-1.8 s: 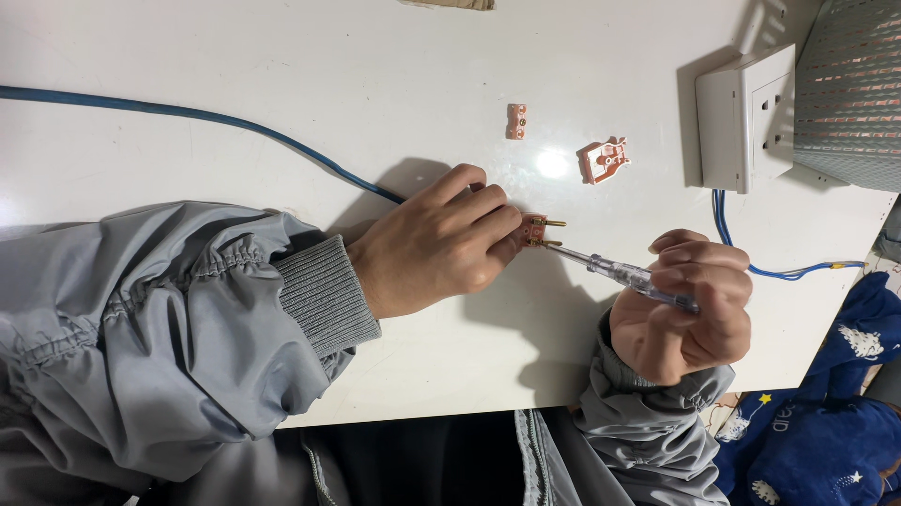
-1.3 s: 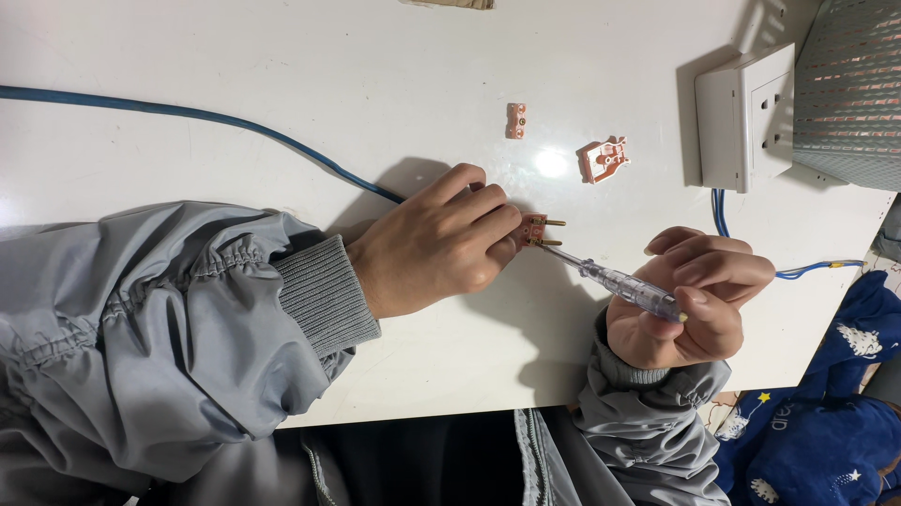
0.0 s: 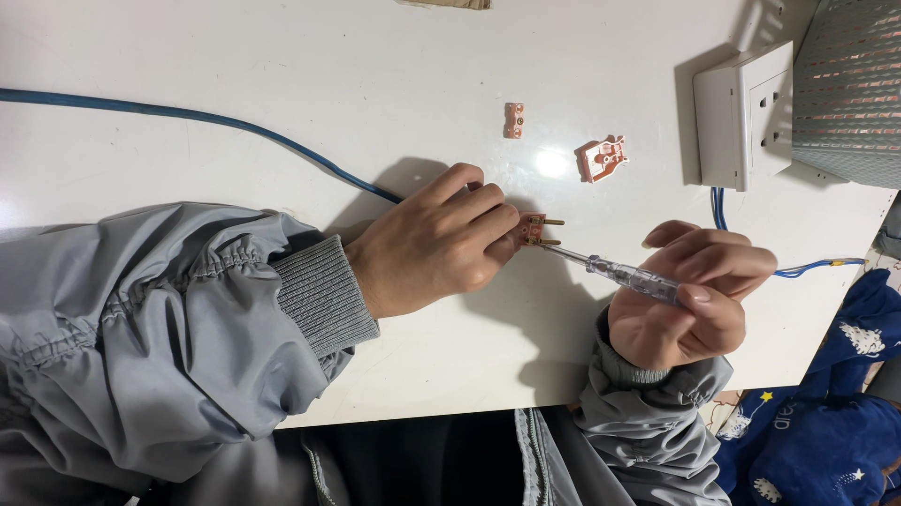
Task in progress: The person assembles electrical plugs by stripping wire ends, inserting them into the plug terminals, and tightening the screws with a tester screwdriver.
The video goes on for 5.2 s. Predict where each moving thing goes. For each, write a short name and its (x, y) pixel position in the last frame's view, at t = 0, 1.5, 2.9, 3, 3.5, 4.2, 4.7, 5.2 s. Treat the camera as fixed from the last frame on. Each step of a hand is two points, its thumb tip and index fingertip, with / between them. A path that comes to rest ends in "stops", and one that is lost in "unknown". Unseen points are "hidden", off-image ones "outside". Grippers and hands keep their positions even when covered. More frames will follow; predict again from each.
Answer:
clear tester screwdriver: (619, 274) (623, 267) (664, 175) stops
blue cable with stripped ends: (211, 117) (209, 114) (79, 107) (57, 103) (30, 99) outside (171, 19) (171, 19)
left hand: (515, 219)/(495, 237) (490, 207)/(472, 249) (517, 258)/(537, 226) (503, 251)/(515, 222) (494, 226)/(502, 213) (515, 81)/(507, 39) (528, 270)/(540, 207) (513, 235)/(510, 203)
right hand: (689, 296)/(684, 286) (678, 314)/(709, 278) (537, 247)/(553, 210) (533, 247)/(550, 211) (543, 246)/(564, 214) (538, 244)/(559, 210) (595, 210)/(608, 177) (640, 186)/(653, 146)

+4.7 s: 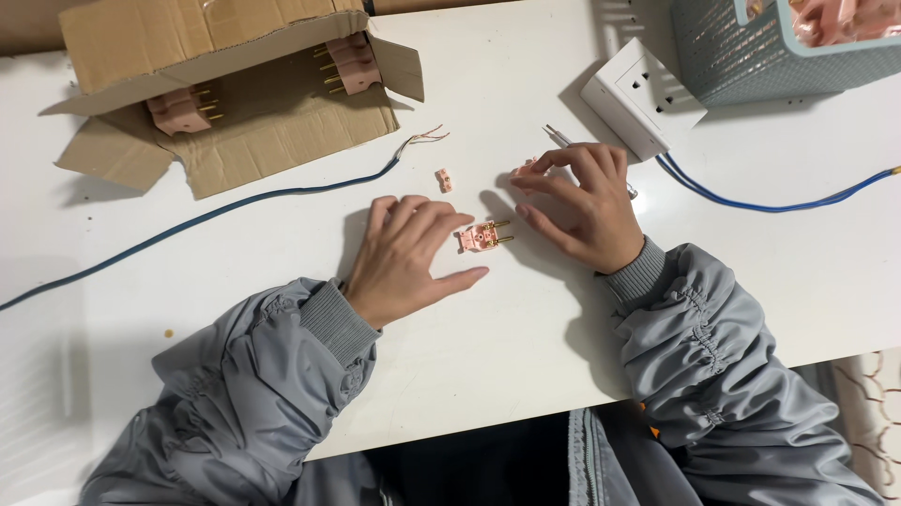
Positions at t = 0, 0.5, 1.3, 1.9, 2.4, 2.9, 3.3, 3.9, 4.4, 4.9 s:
clear tester screwdriver: (587, 159) (587, 159) (587, 159) (587, 159) (587, 159) (587, 159) (591, 158) (554, 225) (573, 202) (550, 219)
small pink plug insert: (443, 180) (443, 180) (474, 190) (484, 232) (482, 227) stops
left hand: (485, 270)/(469, 221) (468, 249)/(458, 228) (469, 247)/(452, 228) (465, 240)/(455, 221) (465, 238)/(457, 219) (489, 247)/(472, 209) (485, 227)/(476, 216) (484, 232)/(467, 213) stops
right hand: (517, 210)/(516, 183) (548, 180)/(543, 150) (469, 207)/(472, 172) (484, 245)/(486, 216) (482, 241)/(486, 213) (600, 173)/(607, 142) (601, 169)/(608, 158) (607, 190)/(593, 195) (617, 191)/(615, 175) (562, 242)/(591, 206)

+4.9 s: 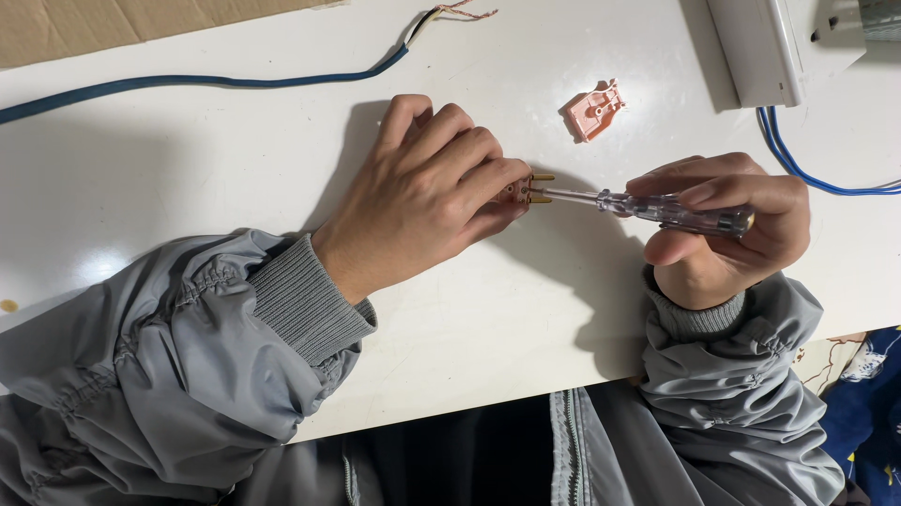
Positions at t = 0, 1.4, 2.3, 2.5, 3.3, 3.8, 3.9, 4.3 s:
clear tester screwdriver: (641, 207) (624, 211) (609, 214) (619, 208) (613, 213) (598, 221) (599, 223) (601, 214)
left hand: (526, 196)/(515, 172) (532, 188)/(501, 173) (525, 187)/(505, 167) (527, 190)/(509, 165) (528, 182)/(495, 177) (535, 177)/(492, 179) (531, 172)/(494, 177) (533, 180)/(493, 177)
right hand: (654, 247)/(704, 198) (683, 221)/(729, 194) (668, 246)/(685, 220) (702, 232)/(706, 211) (698, 246)/(694, 215) (670, 250)/(673, 240) (650, 252)/(681, 237) (675, 244)/(678, 221)

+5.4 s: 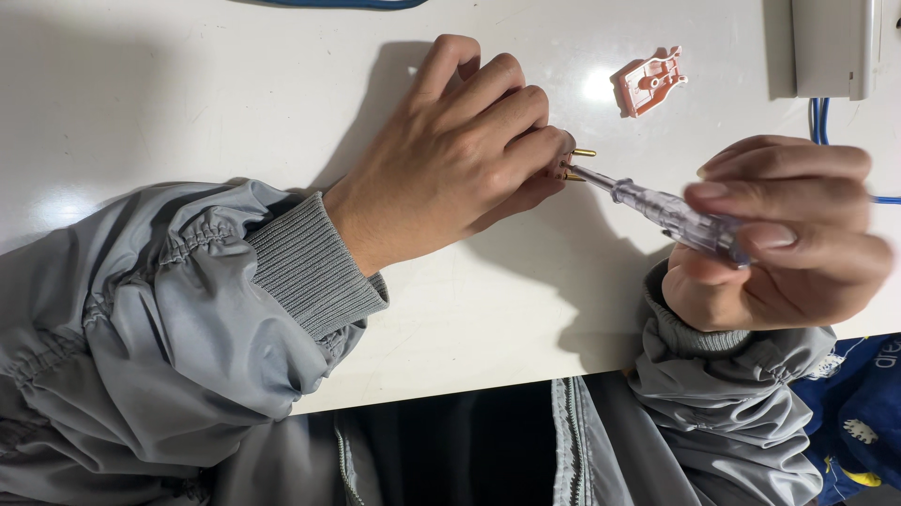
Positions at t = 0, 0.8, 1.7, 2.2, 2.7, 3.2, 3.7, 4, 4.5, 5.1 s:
clear tester screwdriver: (659, 209) (670, 210) (691, 209) (793, 49) (716, 41) stops
pink plug body with brass pins: (560, 166) (558, 167) (565, 172) (569, 182) (554, 179) (580, 198) (605, 200) (594, 196) (553, 182) (542, 173)
pink plug cover: (649, 82) (649, 82) (649, 82) (649, 82) (649, 82) (620, 144) (587, 171) (571, 174) (537, 172) (530, 174)
small pink plug insert: hidden hidden hidden (583, 184) (569, 182) (598, 198) hidden hidden hidden hidden
left hand: (580, 153)/(531, 149) (579, 153)/(531, 145) (587, 178)/(559, 152) (570, 220)/(581, 145) (535, 194)/(551, 157) (574, 222)/(635, 141) (585, 199)/(632, 168) (573, 196)/(623, 159) (517, 199)/(582, 92) (513, 182)/(561, 97)
right hand: (709, 251)/(759, 227) (696, 239)/(783, 212) (711, 251)/(820, 224) (795, 90)/(846, 106) (683, 114)/(756, 59) (622, 198)/(667, 112) (641, 212)/(653, 136) (603, 208)/(626, 166) (564, 203)/(582, 156) (558, 200)/(567, 154)

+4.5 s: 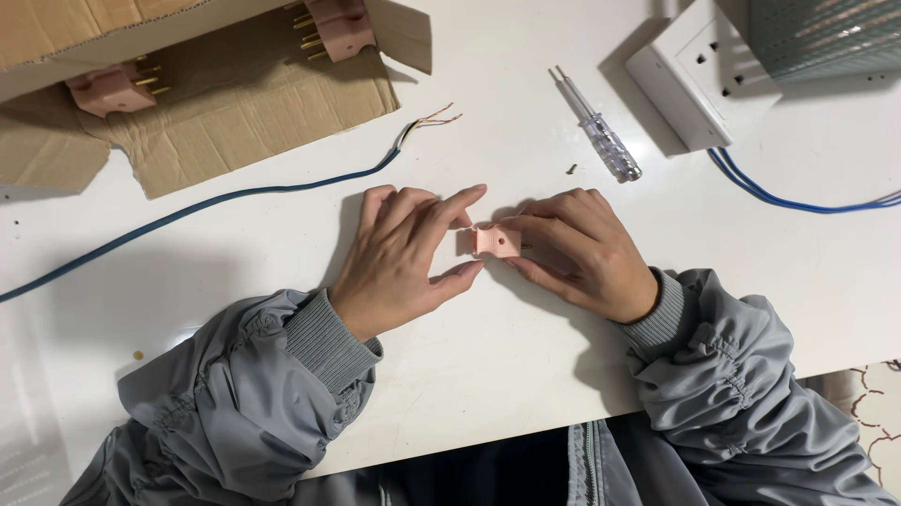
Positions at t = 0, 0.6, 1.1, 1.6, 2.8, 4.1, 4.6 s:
small dark screw: (572, 169) (572, 169) (572, 169) (572, 169) (492, 246) hidden hidden
left hand: (476, 262)/(482, 188) (472, 250)/(479, 192) (482, 245)/(485, 198) (488, 245)/(480, 239) (483, 264)/(475, 252) (483, 262)/(480, 258) (492, 262)/(487, 260)
right hand: (507, 258)/(507, 224) (506, 257)/(502, 224) (501, 253)/(506, 231) (586, 166)/(592, 164) (498, 250)/(506, 242) (495, 251)/(507, 248) (503, 250)/(517, 246)

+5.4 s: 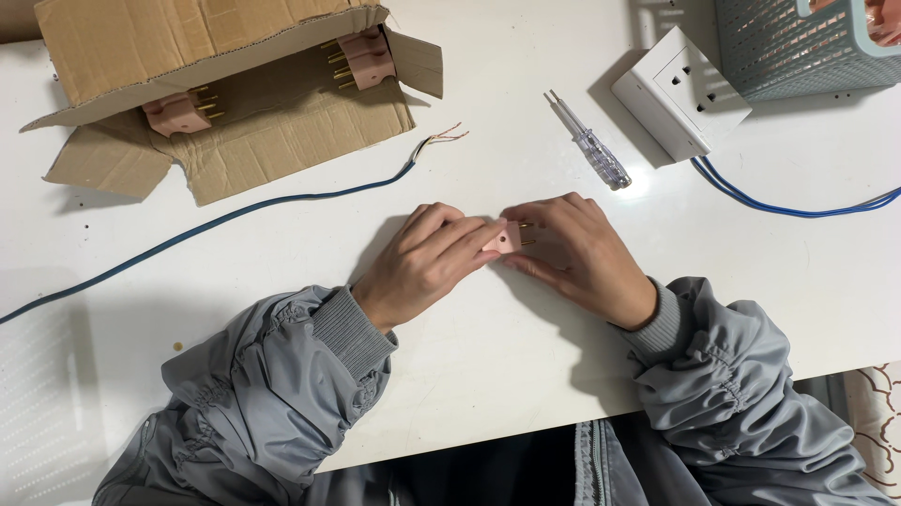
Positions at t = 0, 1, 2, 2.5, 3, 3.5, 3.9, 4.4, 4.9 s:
clear tester screwdriver: (591, 143) (588, 145) (581, 299) (582, 320) (587, 321) (585, 323) (584, 327) (581, 255) (556, 220)
pink plug body with brass pins: (503, 238) (467, 189) (480, 339) (483, 334) (490, 322) (484, 327) (486, 319) (485, 290) (481, 263)
pink plug cover: (503, 236) (465, 190) (479, 338) (482, 332) (489, 322) (483, 327) (485, 319) (483, 289) (481, 260)
small dark screw: (503, 239) (461, 198) (480, 336) (489, 334) (493, 319) (488, 328) (491, 322) (486, 285) hidden
left hand: (499, 246)/(505, 229) (454, 202)/(463, 187) (464, 332)/(477, 355) (502, 332)/(486, 344) (465, 316)/(470, 349) (493, 328)/(480, 345) (499, 318)/(487, 335) (478, 299)/(467, 271) (462, 251)/(475, 238)
right hand: (506, 258)/(506, 212) (599, 164)/(611, 151) (607, 301)/(600, 277) (614, 317)/(602, 303) (625, 322)/(605, 299) (621, 325)/(599, 301) (631, 327)/(604, 308) (622, 260)/(604, 233) (581, 224)/(569, 199)

